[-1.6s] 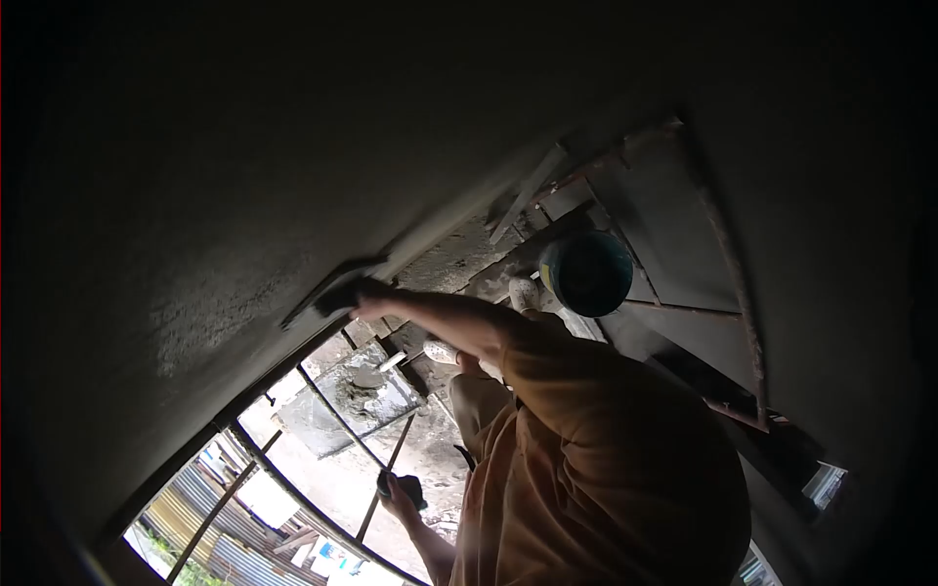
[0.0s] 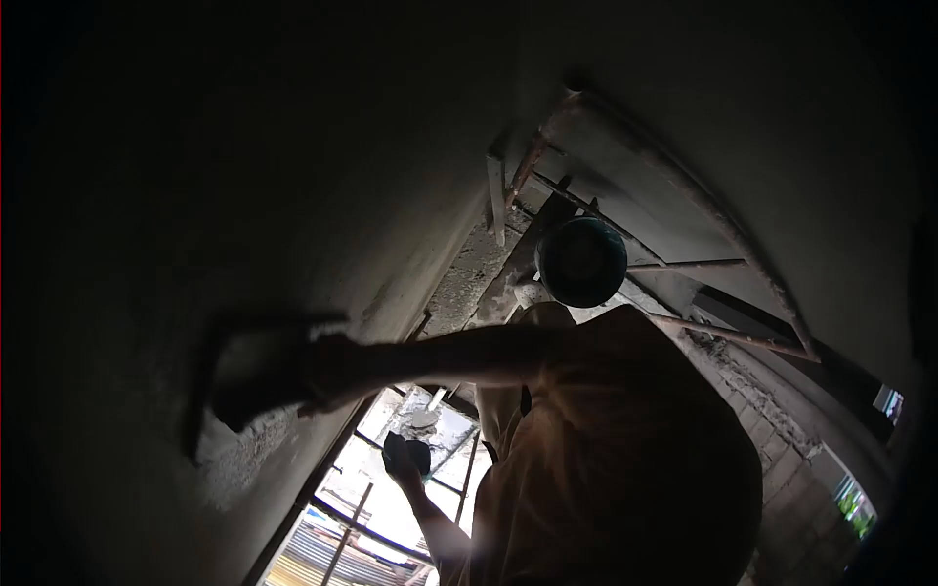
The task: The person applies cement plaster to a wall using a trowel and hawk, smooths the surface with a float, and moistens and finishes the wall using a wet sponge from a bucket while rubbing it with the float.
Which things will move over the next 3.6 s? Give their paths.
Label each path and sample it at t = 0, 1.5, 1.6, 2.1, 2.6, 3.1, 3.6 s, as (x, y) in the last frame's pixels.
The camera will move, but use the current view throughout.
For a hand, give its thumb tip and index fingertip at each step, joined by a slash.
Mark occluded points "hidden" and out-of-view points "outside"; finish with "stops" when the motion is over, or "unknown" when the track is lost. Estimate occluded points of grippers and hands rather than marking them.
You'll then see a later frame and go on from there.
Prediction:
rectangular plastering trowel: (255, 374) outside (481, 10) (492, 191) (653, 304) (657, 427) (647, 428)
dark green sponge: (410, 456) (435, 452) (440, 457) (441, 484) (418, 468) (398, 454) (397, 448)
left hand: (399, 441)/(393, 436) (432, 436)/(423, 435) (436, 440)/(426, 440) (433, 470)/(429, 469) (409, 444)/(416, 447) (391, 443)/(386, 436) (390, 437)/(386, 431)
right hand: (307, 420)/(324, 380) outside outside (497, 211)/(497, 195) (650, 326)/(660, 312) (649, 431)/(658, 428) (641, 435)/(651, 431)

